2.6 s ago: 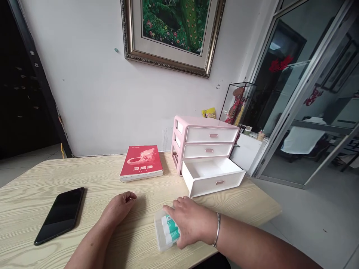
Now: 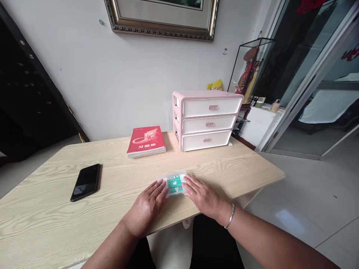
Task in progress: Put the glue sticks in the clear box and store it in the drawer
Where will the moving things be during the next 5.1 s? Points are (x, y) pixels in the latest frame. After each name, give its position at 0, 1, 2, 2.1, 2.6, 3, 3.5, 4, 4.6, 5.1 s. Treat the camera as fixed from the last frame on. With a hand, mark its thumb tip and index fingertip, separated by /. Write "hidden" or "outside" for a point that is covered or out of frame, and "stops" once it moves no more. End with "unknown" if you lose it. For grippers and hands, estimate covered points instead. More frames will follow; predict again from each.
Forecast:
left hand: (165, 198)/(170, 189) (164, 191)/(170, 182) (172, 198)/(172, 176) (173, 197)/(174, 177) (173, 194)/(173, 178) (173, 195)/(174, 178) (170, 201)/(175, 180) stops
right hand: (187, 193)/(180, 185) (183, 184)/(178, 176) unknown

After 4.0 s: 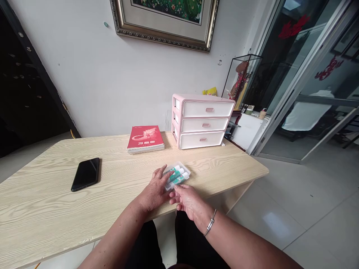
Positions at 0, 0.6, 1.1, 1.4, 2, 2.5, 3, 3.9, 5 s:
clear plastic box: (177, 176) (177, 177) (177, 177) (177, 176) (175, 177) (178, 180) (183, 164) (182, 163) (180, 165)
green and white glue stick: (174, 171) (173, 173) (175, 173) (174, 172) (177, 169) (183, 169) (186, 153) hidden (155, 157)
green and white glue stick: (176, 175) (176, 176) (177, 176) (176, 176) (175, 177) (179, 181) (183, 164) stops
green and white glue stick: (178, 179) (178, 181) (179, 180) (178, 180) (177, 181) (181, 185) (183, 166) stops
left hand: (170, 193)/(175, 172) (169, 193)/(175, 173) (169, 192)/(175, 173) (171, 192)/(175, 173) (172, 186)/(173, 173) (168, 161)/(165, 155) (175, 162)/(177, 159) unknown

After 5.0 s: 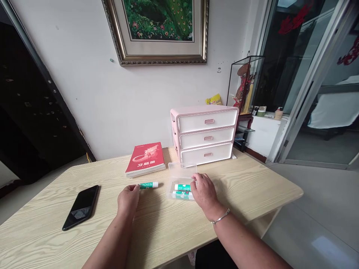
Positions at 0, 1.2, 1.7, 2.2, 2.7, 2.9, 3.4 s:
green and white glue stick: (183, 188) (185, 185) (185, 183) (168, 189) (151, 196) (144, 198) (144, 198)
green and white glue stick: (182, 195) (182, 195) (182, 195) (182, 195) (182, 195) (180, 188) (186, 182)
left hand: (141, 185)/(140, 188) (177, 183)/(178, 182) (178, 182)/(180, 178) unknown
right hand: (196, 181)/(191, 179) (194, 181)/(191, 184) (194, 181)/(191, 183) (195, 182)/(191, 183) (187, 188)/(186, 195) (187, 187)/(186, 194) (196, 178)/(194, 186)

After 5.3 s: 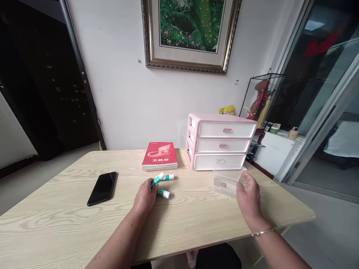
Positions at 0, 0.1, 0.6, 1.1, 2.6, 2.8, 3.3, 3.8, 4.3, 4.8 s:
green and white glue stick: (156, 180) (158, 179) (159, 170) (159, 169) (166, 176) (167, 177) (166, 177) (157, 170) (162, 171) (159, 166)
white glue stick cap: (162, 176) (163, 175) (165, 166) (163, 163) (169, 168) (172, 168) (178, 166) (183, 165) (181, 173) (179, 171)
white glue stick cap: (172, 177) (172, 177) (172, 177) (172, 177) (172, 177) (172, 177) (172, 177) (172, 177) (172, 177) (168, 184)
left hand: (156, 184)/(156, 181) (156, 184)/(156, 181) (157, 176)/(157, 171) (158, 176)/(157, 173) (169, 190)/(169, 187) (172, 190)/(170, 192) (170, 189)/(165, 197) (159, 176)/(160, 171) (159, 175)/(164, 172) (164, 187)/(163, 188)
right hand: (233, 181)/(232, 174) (221, 185)/(218, 179) (172, 173)/(169, 170) (169, 181)/(163, 175) (169, 175)/(168, 179) (170, 178)/(167, 181) (171, 181)/(167, 185) (183, 173)/(182, 176) (181, 183)/(179, 180) (180, 175)/(177, 176)

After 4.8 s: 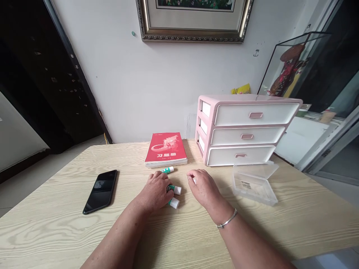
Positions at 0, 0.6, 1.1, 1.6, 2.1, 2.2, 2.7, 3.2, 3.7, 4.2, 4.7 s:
green and white glue stick: (172, 189) (182, 185) (169, 186) (169, 178) (166, 173) stops
green and white glue stick: (171, 202) (171, 202) (171, 202) (171, 202) (161, 200) (161, 200) (181, 191) (186, 194) (170, 200) (171, 182) (168, 178)
white glue stick cap: (178, 191) (193, 181) (206, 172) (187, 183) (193, 183) (194, 182) (195, 183) stops
white glue stick cap: (175, 203) (175, 203) (175, 203) (175, 203) (167, 204) (167, 203) (183, 194) (199, 185) (216, 176) (199, 169) hidden
left hand: (172, 191)/(171, 190) (181, 190)/(182, 186) (174, 177)/(174, 183) (169, 178)/(172, 173) (161, 210)/(167, 196) (160, 208)/(165, 200) (182, 195)/(183, 189) (187, 194)/(184, 204) (173, 184)/(179, 198) (169, 185)/(172, 179) (164, 182)/(165, 174)
right hand: (191, 176)/(187, 177) (186, 172)/(185, 182) (204, 166)/(199, 165) (188, 184)/(183, 183) (187, 178)/(183, 177) (188, 177)/(184, 176) (182, 176)/(181, 183) (189, 183)/(182, 186) (211, 170)/(205, 171) (196, 170)/(195, 165) (192, 176)/(190, 178)

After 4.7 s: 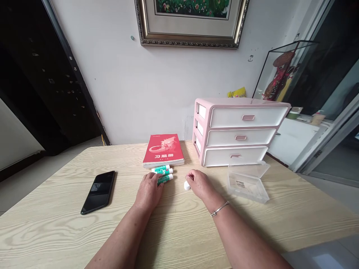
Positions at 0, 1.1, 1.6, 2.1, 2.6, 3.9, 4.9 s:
green and white glue stick: (160, 169) (164, 171) (163, 176) stops
white glue stick cap: hidden (189, 180) (191, 187) (195, 204) stops
left hand: (162, 182)/(163, 175) (166, 182)/(164, 172) (153, 189)/(160, 188) (103, 235)/outside unknown
right hand: (188, 176)/(187, 178) (191, 172)/(189, 173) (181, 188)/(179, 190) (216, 203)/outside unknown

